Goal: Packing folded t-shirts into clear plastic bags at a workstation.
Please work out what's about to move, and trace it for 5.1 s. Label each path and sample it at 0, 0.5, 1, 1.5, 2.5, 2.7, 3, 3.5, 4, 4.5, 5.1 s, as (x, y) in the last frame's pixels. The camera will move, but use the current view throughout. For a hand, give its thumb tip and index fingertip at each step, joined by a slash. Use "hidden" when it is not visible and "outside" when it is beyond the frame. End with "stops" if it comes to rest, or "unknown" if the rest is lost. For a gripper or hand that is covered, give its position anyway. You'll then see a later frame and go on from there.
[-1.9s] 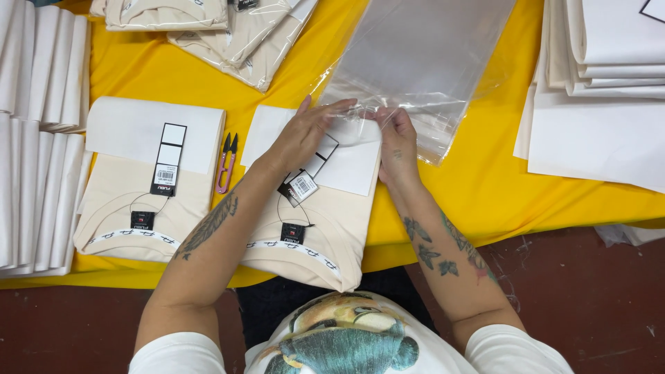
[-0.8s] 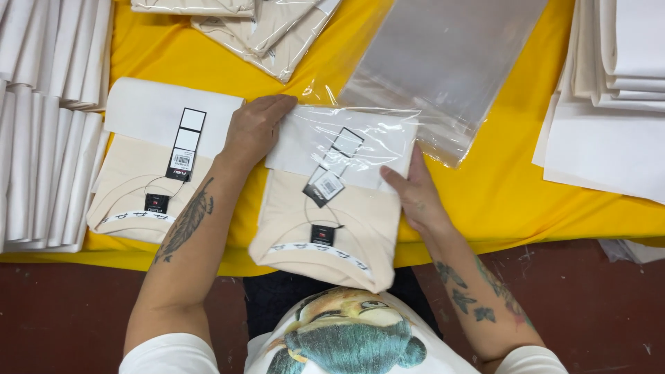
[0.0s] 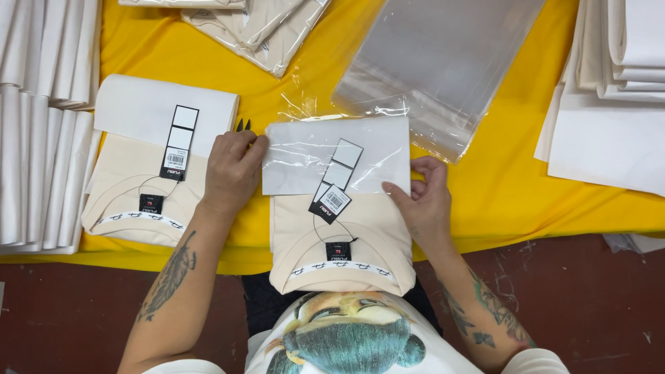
folded cream t-shirt with tag: (339, 204) (337, 205) (337, 205) (338, 205) (337, 204) (339, 206) (345, 203) (351, 153) (361, 140) stops
clear plastic bag: (348, 109) (344, 112) (336, 116) (337, 119) (335, 129) (339, 153) (344, 185) (352, 148) (361, 137) stops
left hand: (262, 142)/(264, 141) (268, 155)/(271, 156) (273, 180)/(277, 181) (284, 175)/(283, 169) (284, 210)/(287, 209) (284, 242)/(289, 241) (292, 257)/(282, 228) (311, 227)/(310, 214) (357, 225)/(365, 212) (359, 208)/(359, 195) (360, 229)/(358, 210)
right hand: (389, 186)/(418, 164) (413, 182)/(412, 188) (380, 186)/(407, 148) (372, 191)/(377, 164) (381, 201)/(383, 204) (383, 238)/(387, 241) (383, 250)/(390, 251) (377, 199)/(387, 200) (373, 212)/(382, 215) (363, 236)/(370, 220) (373, 234)/(385, 220)

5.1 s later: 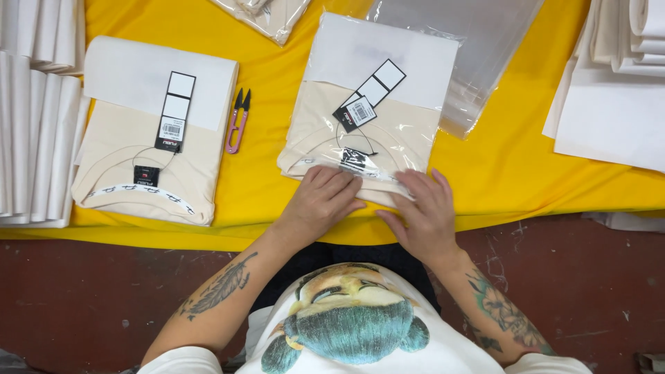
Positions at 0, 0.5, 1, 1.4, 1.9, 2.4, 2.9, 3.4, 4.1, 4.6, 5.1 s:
folded cream t-shirt with tag: (370, 109) (372, 108) (367, 110) (362, 105) (371, 106) (391, 107) (373, 99) (386, 71) (391, 78) (384, 79) (371, 66)
clear plastic bag: (370, 109) (370, 108) (368, 109) (365, 103) (372, 105) (380, 123) (358, 120) (371, 92) (377, 99) (376, 99) (366, 90)
left hand: (365, 202)/(363, 182) (362, 198)/(366, 185) (358, 217)/(355, 201) (340, 208)/(342, 184) (346, 181)/(352, 161) (355, 166)/(355, 142) (333, 122)/(352, 113) (378, 155)/(401, 134) (382, 176)/(415, 176) (336, 156)/(323, 126) (335, 185)/(340, 167)
right hand: (378, 208)/(390, 193) (408, 204)/(416, 201) (390, 201)/(403, 188) (368, 178)/(370, 167) (354, 200)/(358, 190) (319, 253)/(316, 261) (308, 268)/(315, 272) (356, 245)/(357, 231) (378, 94)/(376, 58) (352, 94)/(351, 57) (334, 148)/(326, 98)

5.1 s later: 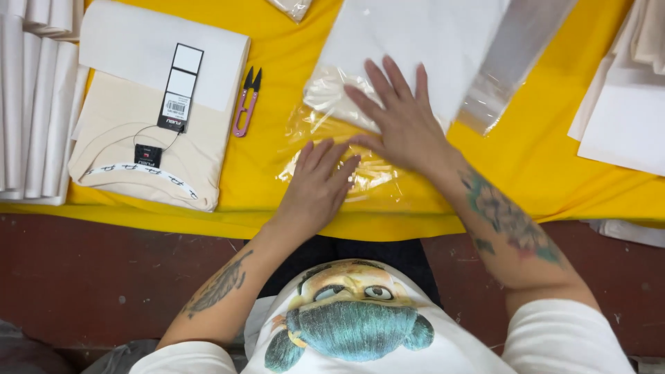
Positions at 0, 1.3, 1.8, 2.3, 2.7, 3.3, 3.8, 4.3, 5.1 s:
folded cream t-shirt with tag: (400, 52) (412, 25) (407, 35) (397, 43) (396, 45) (394, 49) (394, 49) (400, 62) (429, 80)
clear plastic bag: (390, 78) (392, 59) (391, 70) (388, 71) (391, 70) (382, 74) (384, 75) (396, 87) (419, 110)
thin adhesive backing strip: hidden hidden (326, 152) (329, 154) (331, 164) (263, 212) (281, 149) hidden hidden
left hand: (349, 178)/(356, 159) (401, 110)/(414, 77) (381, 171)/(393, 165) (379, 166)/(379, 173) (367, 201)/(372, 204) (207, 299)/(218, 277) (275, 178)/(268, 186) (224, 282)/(212, 283) (472, 141)/(483, 119)
right hand: (350, 138)/(345, 85) (430, 148)/(439, 155) (413, 110)/(415, 97) (356, 111)/(358, 68) (358, 107)/(355, 65) (382, 111)/(372, 76) (415, 167)/(413, 161) (438, 191)/(439, 191) (464, 216)/(493, 206)

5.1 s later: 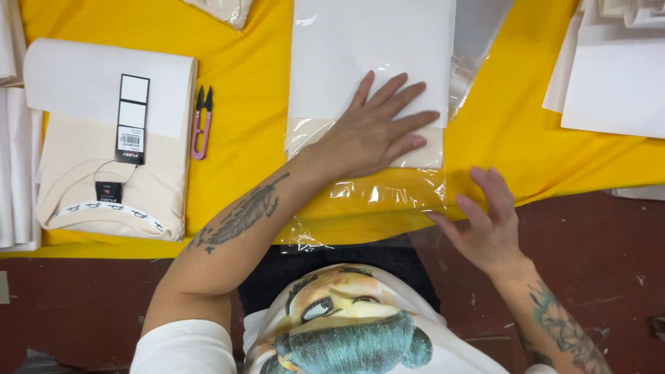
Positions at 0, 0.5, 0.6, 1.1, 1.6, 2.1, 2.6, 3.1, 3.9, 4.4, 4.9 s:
folded cream t-shirt with tag: (369, 78) (373, 62) (373, 63) (372, 61) (359, 79) (358, 79) (357, 76) (358, 77) (363, 67) (372, 58) (363, 51)
clear plastic bag: (367, 109) (371, 92) (371, 93) (370, 89) (364, 104) (359, 105) (359, 105) (359, 93) (365, 74) (372, 58) (363, 51)
left hand: (424, 135)/(438, 108) (452, 35)/(446, 12) (461, 16)/outside (411, 21)/outside (285, 181)/(302, 167) (293, 193)/(302, 182) (304, 198)/(310, 190) (286, 164)/(300, 157) (356, 203)/(356, 194) (371, 133)/(375, 98) (370, 126)/(367, 85)
right hand: (435, 211)/(457, 200) (403, 207)/(413, 157) (401, 206)/(414, 155) (401, 208)/(413, 154) (422, 188)/(408, 169) (430, 180)/(415, 169) (418, 194)/(409, 184) (448, 167)/(437, 168) (447, 108)/(442, 123) (452, 93)/(452, 109) (424, 105)/(426, 111)

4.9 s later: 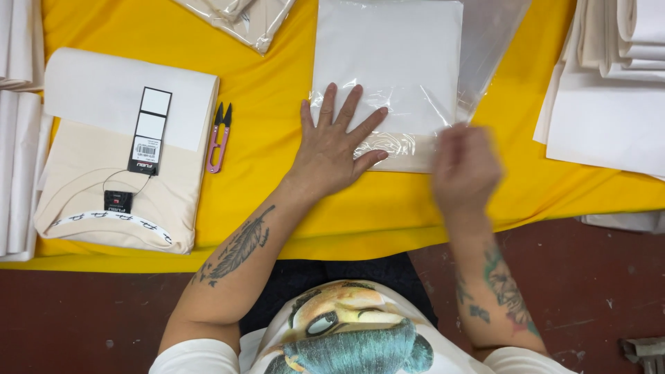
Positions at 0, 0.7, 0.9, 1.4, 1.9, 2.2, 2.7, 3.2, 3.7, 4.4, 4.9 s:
folded cream t-shirt with tag: (387, 85) (385, 81) (386, 81) (329, 11) outside outside hidden hidden hidden hidden hidden
clear plastic bag: (387, 85) (385, 81) (386, 81) (329, 11) outside outside hidden hidden hidden hidden hidden
folded cream t-shirt with tag: (127, 149) (127, 149) (127, 149) (127, 149) (127, 149) (127, 149) (127, 149) (121, 168) (202, 151) (322, 150) (322, 150)
clear plastic bag: hidden hidden hidden hidden (448, 6) (448, 6) (448, 6) (448, 6) (448, 6) (479, 3) (458, 31)
pink thread snips: (218, 138) (218, 138) (218, 138) (218, 138) (218, 138) (218, 138) (218, 138) (218, 138) (222, 135) (226, 131) (169, 140)
left hand: (387, 151)/(383, 114) (333, 121)/(322, 91) (349, 160)/(327, 104) (282, 120)/(277, 104) outside (369, 65)/(358, 27) (110, 274)/(69, 269) (141, 265)/(130, 249) (190, 282)/(178, 255) (230, 140)/(214, 120) (167, 107)/(160, 86)
right hand: (437, 135)/(438, 141) (409, 132)/(445, 91) (435, 108)/(472, 78) (429, 26)/outside (372, 48)/(392, 11) (371, 54)/(387, 17) (260, 75)/(252, 43) (140, 69)/(167, 77) (262, 133)/(254, 111) (407, 66)/(415, 34) (466, 20)/(455, 33)

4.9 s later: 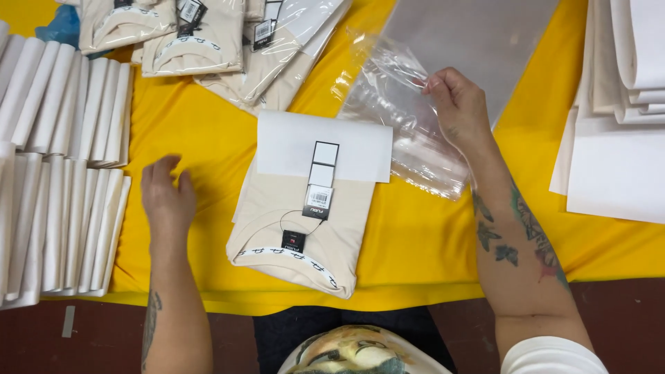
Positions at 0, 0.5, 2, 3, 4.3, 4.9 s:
folded cream t-shirt with tag: (310, 199) (310, 199) (310, 217) (315, 252) stops
clear plastic bag: (431, 88) (431, 94) (329, 131) (300, 170) (287, 174) (313, 117)
pink thread snips: (194, 195) (150, 204) stops
left hand: (187, 171)/(183, 156) (422, 72)/(399, 66) (271, 118)/(273, 125) (242, 179)/(246, 180) (235, 213)/(255, 203) (277, 143)/(285, 143)
right hand: (434, 80)/(427, 91) (442, 75)/(437, 83) (375, 180)/(378, 180) (346, 186)/(364, 180) (336, 184)/(341, 162) (343, 186)/(347, 157)

